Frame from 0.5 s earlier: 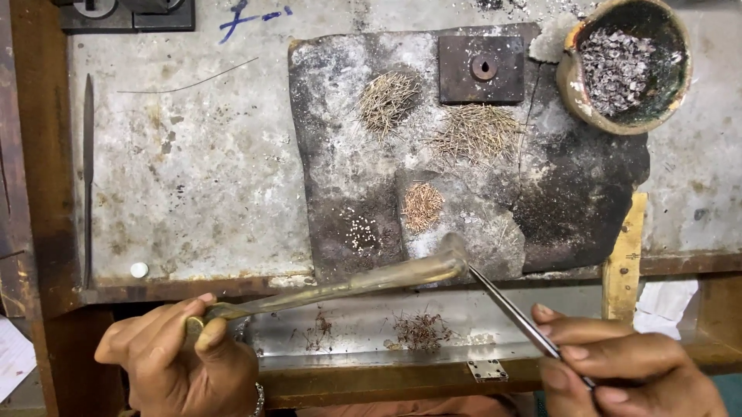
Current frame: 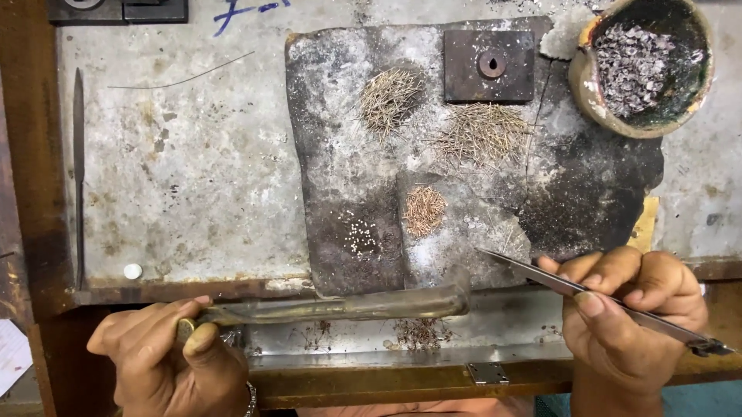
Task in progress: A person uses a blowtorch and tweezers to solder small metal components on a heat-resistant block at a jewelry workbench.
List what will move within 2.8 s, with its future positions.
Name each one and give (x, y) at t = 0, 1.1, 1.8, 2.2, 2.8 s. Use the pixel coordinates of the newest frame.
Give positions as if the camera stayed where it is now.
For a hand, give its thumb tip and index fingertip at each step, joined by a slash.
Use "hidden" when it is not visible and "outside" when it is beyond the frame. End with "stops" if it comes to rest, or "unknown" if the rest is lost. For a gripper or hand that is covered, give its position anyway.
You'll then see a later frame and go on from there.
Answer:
brass blowtorch: (334, 309) (334, 328) stops
left hand: (197, 325)/(191, 313) (182, 334)/(183, 318) (193, 334)/(189, 320) stops
right hand: (589, 296)/(635, 304) (586, 311)/(623, 314) stops

